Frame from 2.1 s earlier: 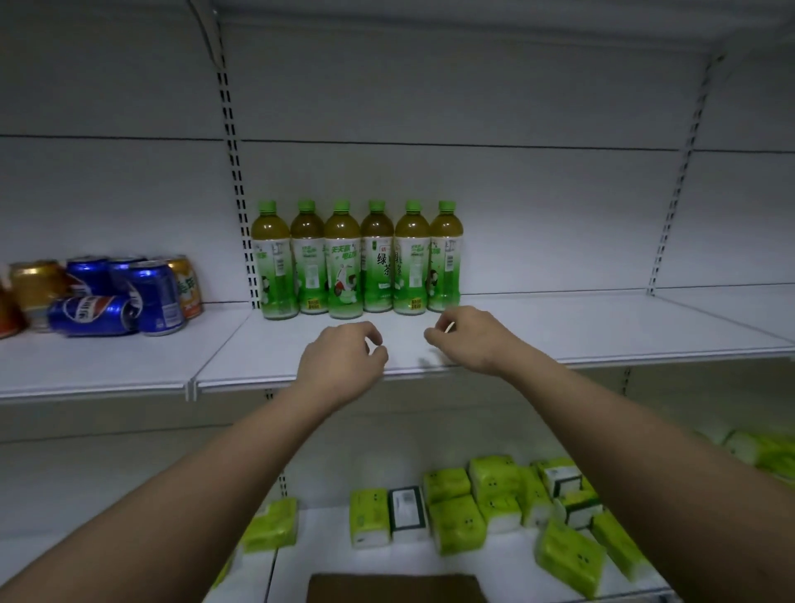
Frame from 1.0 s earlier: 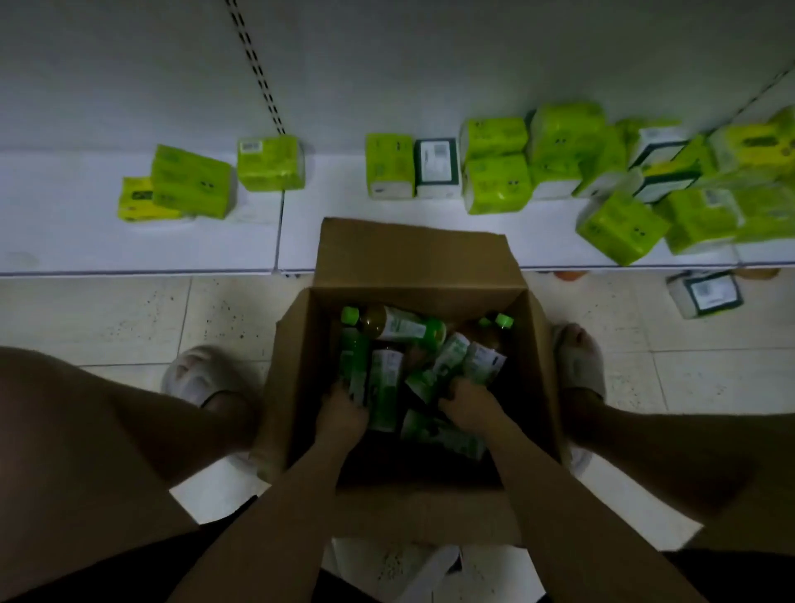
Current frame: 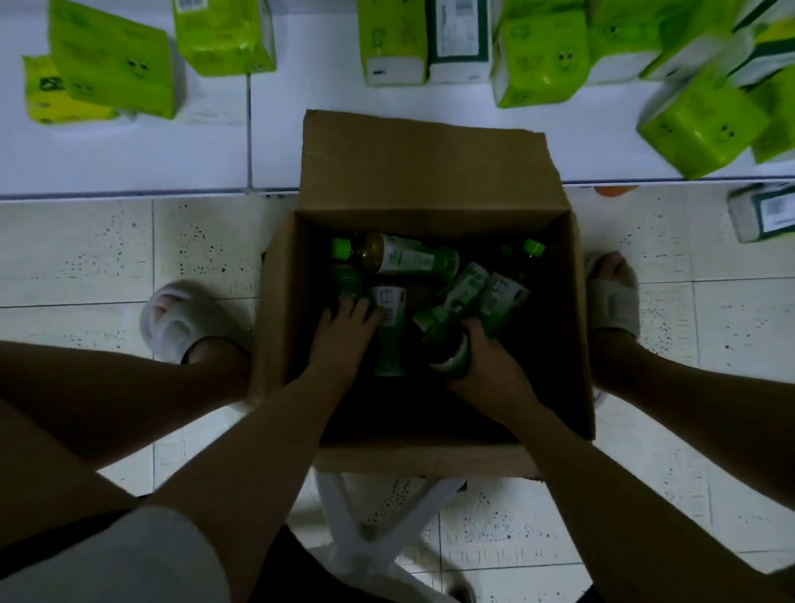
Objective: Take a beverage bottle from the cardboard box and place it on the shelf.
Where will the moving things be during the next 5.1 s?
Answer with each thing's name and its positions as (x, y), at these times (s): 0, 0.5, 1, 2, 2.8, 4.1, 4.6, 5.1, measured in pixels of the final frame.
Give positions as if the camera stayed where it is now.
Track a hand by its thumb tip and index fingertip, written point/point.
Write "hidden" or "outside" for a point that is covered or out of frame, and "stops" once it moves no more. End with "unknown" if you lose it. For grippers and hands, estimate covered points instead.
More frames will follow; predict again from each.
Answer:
green tea bottle: (347, 305) (345, 333) (352, 349) hidden hidden hidden hidden hidden
green tea bottle: (447, 351) (479, 361) (478, 388) hidden hidden hidden hidden hidden
left hand: (359, 346)/(381, 297) (341, 322)/(371, 294) (341, 330)/(367, 316) unknown
right hand: (439, 379)/(454, 325) (464, 373)/(504, 330) (492, 401)/(507, 394) unknown

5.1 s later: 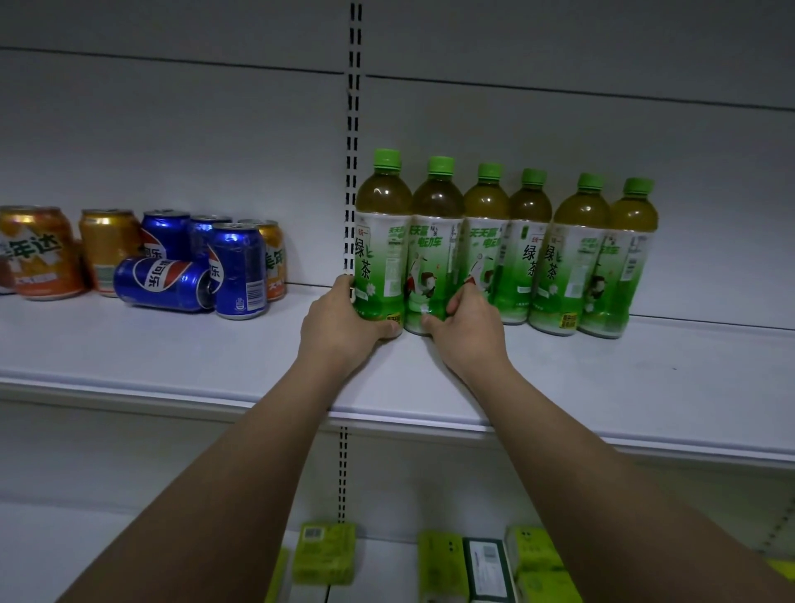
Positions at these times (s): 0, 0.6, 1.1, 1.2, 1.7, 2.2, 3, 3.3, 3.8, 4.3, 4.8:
green tea bottle: (434, 246) (428, 265) stops
green tea bottle: outside outside outside outside outside outside outside outside outside (619, 280) (513, 289)
green tea bottle: outside outside outside outside outside outside outside outside outside outside (673, 318)
left hand: (405, 322)/(368, 285) (387, 357)/(365, 321) (434, 598)/(415, 543) outside outside outside outside outside outside (661, 349)/(536, 241) (537, 328)/(470, 265)
right hand: (426, 314)/(453, 308) (434, 327)/(434, 317) (516, 582)/(515, 552) outside outside outside outside outside outside (767, 516)/(765, 415) (645, 364)/(650, 303)

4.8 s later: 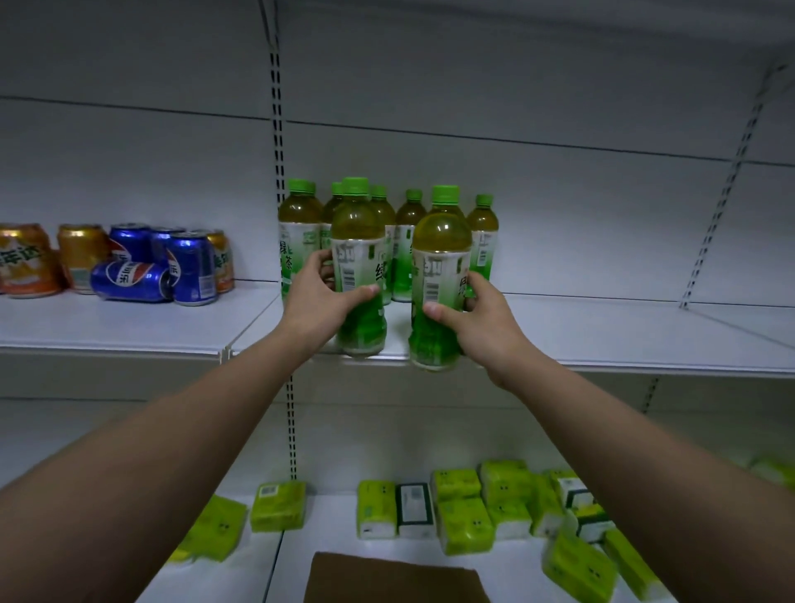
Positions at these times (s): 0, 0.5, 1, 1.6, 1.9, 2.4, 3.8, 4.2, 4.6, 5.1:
green tea bottle: (359, 267) (362, 265) (376, 256) stops
green tea bottle: (440, 279) (441, 274) (422, 261) (413, 248) (412, 250) (415, 234) stops
left hand: (376, 290)/(343, 256) (375, 326)/(343, 286) (382, 307)/(356, 286) (376, 293)/(351, 277) (375, 295)/(351, 286) (366, 358)/(374, 350) unknown
right hand: (425, 304)/(441, 273) (427, 319)/(451, 284) (408, 310)/(428, 293) (406, 304)/(418, 284) (408, 306)/(423, 294) (407, 327)/(405, 331) unknown

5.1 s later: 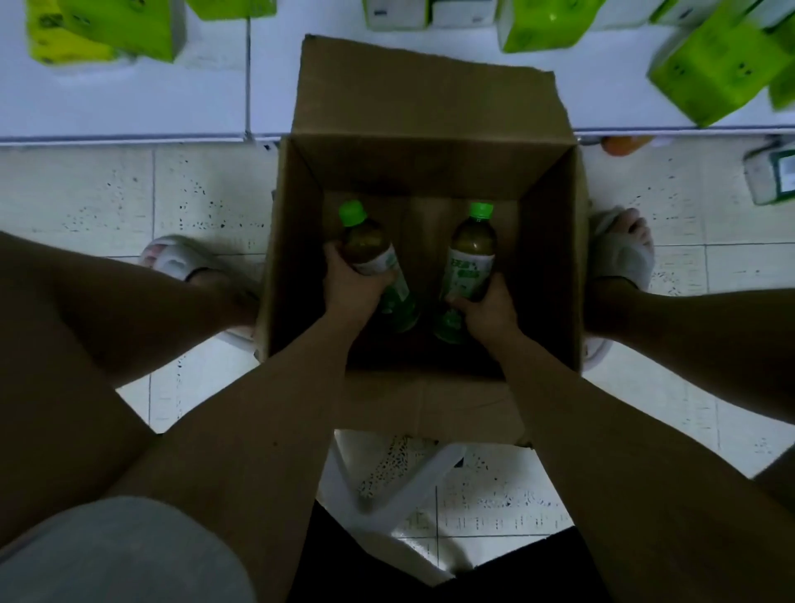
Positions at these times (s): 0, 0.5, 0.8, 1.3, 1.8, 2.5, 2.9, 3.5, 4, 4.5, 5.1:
green tea bottle: (376, 265) (330, 170) hidden hidden hidden hidden hidden hidden hidden hidden hidden
green tea bottle: (466, 272) (574, 217) hidden hidden hidden hidden hidden hidden hidden hidden hidden
left hand: (397, 270)/(345, 239) (387, 198)/(306, 85) unknown
right hand: (448, 295)/(476, 275) (488, 225)/(534, 185) unknown

